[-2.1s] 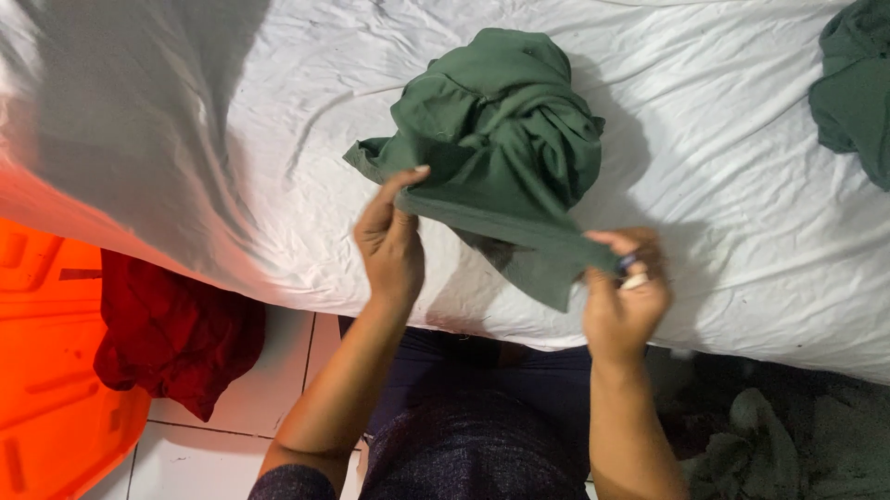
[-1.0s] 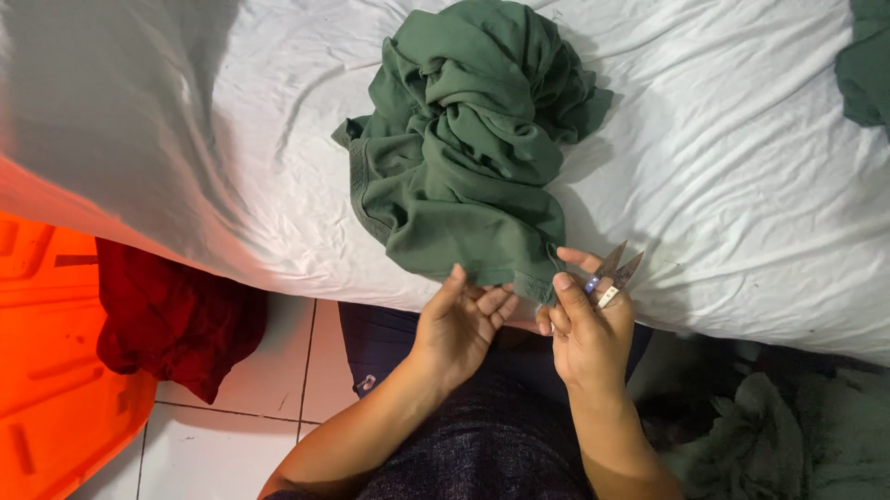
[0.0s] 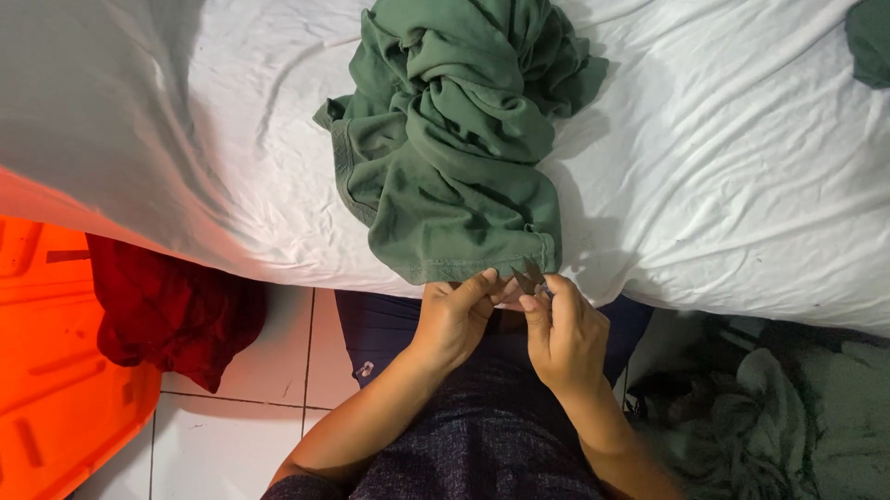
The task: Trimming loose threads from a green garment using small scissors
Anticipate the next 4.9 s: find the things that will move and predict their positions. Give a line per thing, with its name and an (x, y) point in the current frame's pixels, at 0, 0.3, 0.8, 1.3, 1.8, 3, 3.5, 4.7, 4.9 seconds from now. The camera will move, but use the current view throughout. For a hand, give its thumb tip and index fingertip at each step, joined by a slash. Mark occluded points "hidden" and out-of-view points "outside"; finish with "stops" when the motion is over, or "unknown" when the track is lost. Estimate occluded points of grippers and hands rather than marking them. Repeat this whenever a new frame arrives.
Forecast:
small thread scissors: (535, 285) (538, 284) (564, 275) (606, 259) (631, 263) (503, 272) (510, 275) stops
left hand: (498, 266)/(493, 299) (496, 271)/(490, 304) (495, 274)/(494, 296) (440, 257)/(450, 266) (462, 263)/(460, 277) (476, 265)/(471, 293) (470, 279)/(477, 273) (482, 276)/(484, 260) (484, 277)/(483, 262)
right hand: (525, 297)/(539, 278) (530, 291)/(541, 280) (557, 274)/(552, 278) (580, 258)/(579, 259) (620, 268)/(608, 254) (497, 282)/(514, 259) (501, 283)/(514, 267) (493, 286)/(513, 263) (493, 286)/(512, 262)

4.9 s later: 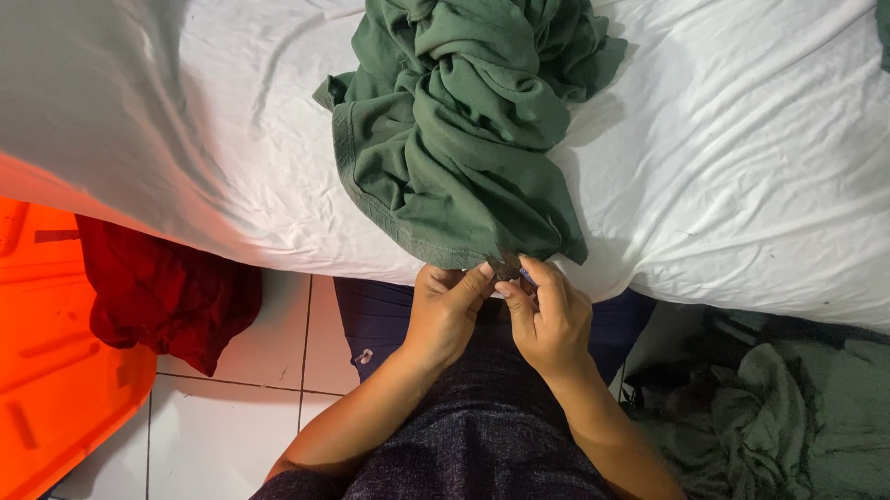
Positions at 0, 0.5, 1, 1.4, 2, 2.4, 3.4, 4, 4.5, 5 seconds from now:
small thread scissors: (516, 272) (511, 271) (523, 274) (517, 274) (553, 262) (556, 263) (524, 288) (498, 289) (503, 283) (502, 281)
left hand: (490, 270)/(489, 254) (492, 268)/(490, 256) (494, 262)/(492, 240) (494, 264)/(492, 246) (485, 261)/(481, 248) (473, 278)/(468, 284) (477, 252)/(484, 254) (478, 253)/(485, 253) (478, 254)/(487, 254) (482, 255)/(484, 248)
right hand: (500, 281)/(521, 256) (503, 280)/(520, 260) (511, 280)/(528, 257) (498, 278)/(521, 255) (513, 261)/(532, 270) (512, 250)/(538, 261) (525, 293)/(505, 284) (508, 288)/(486, 295) (514, 280)/(491, 292) (513, 285)/(495, 291)

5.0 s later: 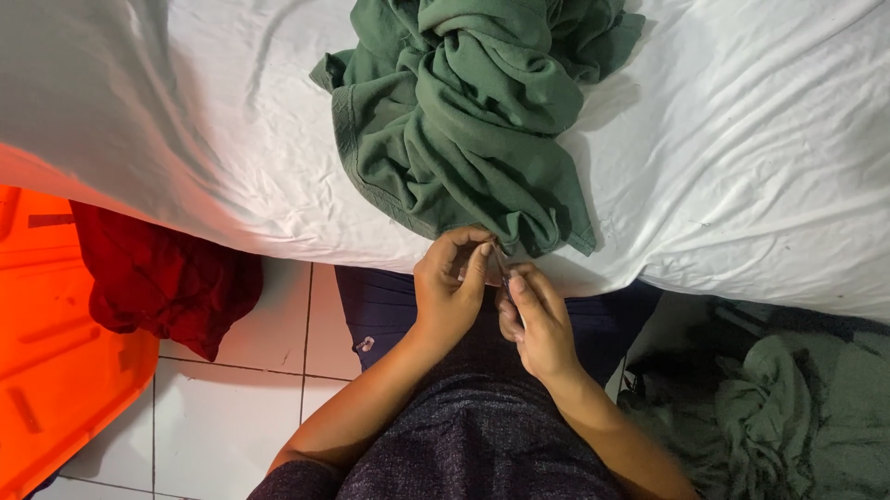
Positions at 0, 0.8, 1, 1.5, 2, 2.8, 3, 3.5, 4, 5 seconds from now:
green garment: (469, 99) (470, 100) (470, 100) (471, 100) (471, 100) (468, 99) (472, 102) (475, 103) (479, 99) (482, 85)
small thread scissors: (506, 272) (510, 283) (507, 278) (502, 262) (499, 255) (542, 245) (588, 235) (628, 233) (642, 211) (651, 211)
left hand: (486, 245)/(488, 238) (487, 247)/(490, 244) (485, 248)/(488, 244) (486, 250)/(488, 248) (485, 250)/(489, 248) (465, 252)/(469, 250) (428, 237)/(396, 212) (448, 232)/(462, 234) (449, 228)/(446, 217) (425, 213)/(443, 197)
right hand: (518, 276)/(498, 281) (525, 285)/(501, 286) (520, 282)/(498, 288) (508, 264)/(496, 282) (508, 257)/(504, 283) (515, 227)/(523, 225) (556, 230)/(560, 224) (592, 235)/(585, 226) (608, 203)/(606, 201) (610, 205)/(612, 207)

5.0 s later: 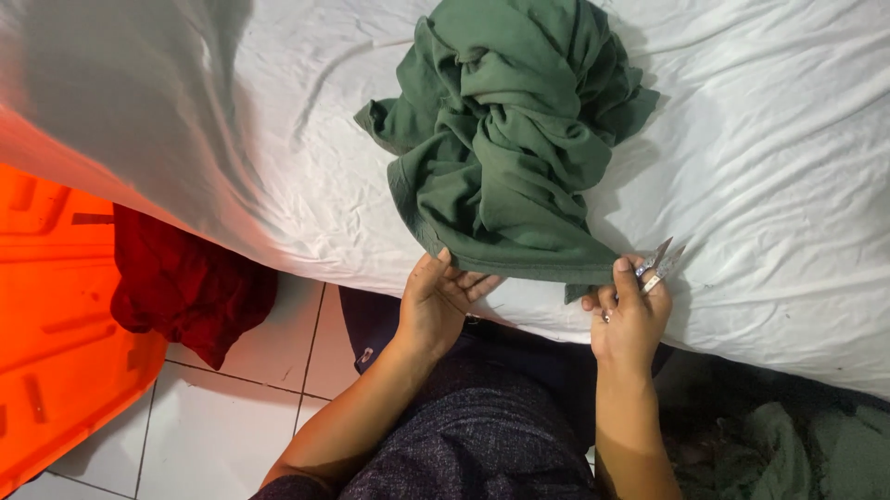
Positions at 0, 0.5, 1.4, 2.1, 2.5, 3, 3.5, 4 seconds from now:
small thread scissors: (658, 268) (657, 274) (651, 281) (630, 302) (545, 307) (563, 313) (604, 308) (561, 318)
left hand: (447, 250)/(465, 238) (434, 242)/(450, 226) (438, 239)/(450, 225) (452, 253)/(464, 255) (481, 272)/(492, 269) (485, 276)/(490, 280) (475, 293)/(480, 285) (465, 287)/(479, 252)
right hand: (619, 259)/(621, 261) (623, 264)/(626, 267) (619, 271)/(620, 272) (605, 279)/(610, 275) (508, 294)/(515, 280) (536, 288)/(539, 277) (580, 292)/(561, 312) (525, 296)/(540, 295)

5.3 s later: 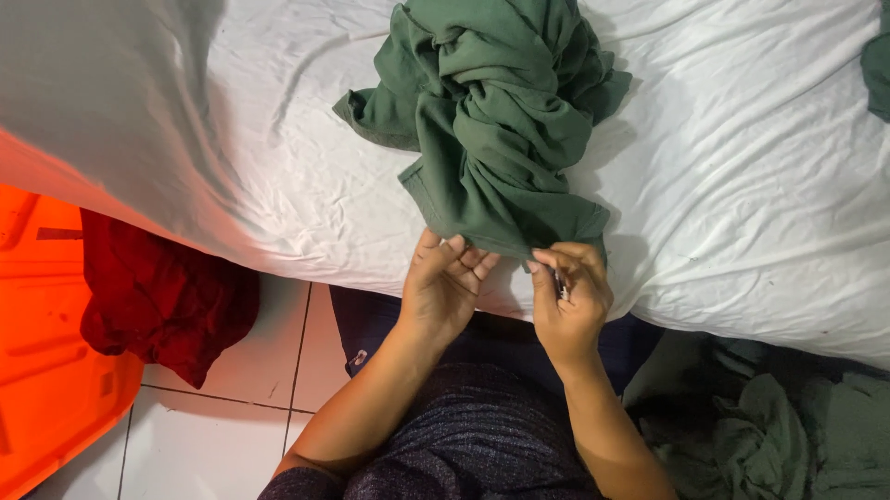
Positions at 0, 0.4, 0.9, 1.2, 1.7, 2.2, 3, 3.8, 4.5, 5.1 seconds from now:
small thread scissors: (563, 285) (591, 279) (602, 260) (621, 261) (641, 252) (523, 246) (525, 279) (525, 281) (519, 266) (520, 263)
left hand: (460, 244)/(457, 223) (464, 242)/(460, 225) (484, 254)/(476, 235) (466, 242)/(460, 217) (464, 249)/(468, 232) (481, 247)/(488, 223) (465, 244)/(476, 231) (482, 248)/(491, 249) (482, 246)/(484, 243) (477, 245)/(479, 230)
right hand: (534, 255)/(535, 253) (562, 252)/(566, 233) (556, 244)/(562, 231) (572, 245)/(581, 233) (594, 240)/(600, 235) (483, 226)/(486, 218) (499, 259)/(501, 253) (507, 244)/(507, 255) (500, 236)/(501, 246) (495, 253)/(502, 245)

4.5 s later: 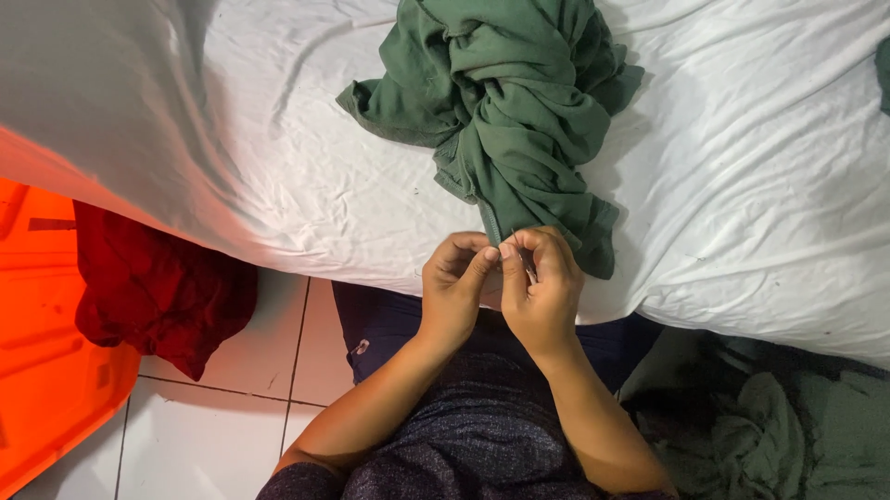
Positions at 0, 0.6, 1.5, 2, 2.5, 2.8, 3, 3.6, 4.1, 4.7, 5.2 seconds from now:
small thread scissors: (530, 268) (529, 264) (524, 281) (513, 284) (501, 283) (499, 279) (496, 273) (495, 268) (492, 268) (484, 258) (485, 258)
left hand: (491, 246)/(491, 242) (485, 244)/(487, 228) (490, 241)/(494, 243) (482, 241)/(487, 245) (480, 246)/(484, 247) (472, 247)/(479, 248) (468, 248)/(474, 248) (461, 246)/(465, 251) (463, 248)/(465, 251) stops
right hand: (510, 237)/(511, 247) (503, 253)/(511, 244) (516, 250)/(512, 260) (516, 298)/(493, 286) (508, 291)/(485, 294) (506, 283)/(484, 292) (506, 279)/(488, 292) (504, 273)/(486, 290) (503, 276)/(485, 287) (494, 257)/(493, 288) (498, 255)/(503, 293)

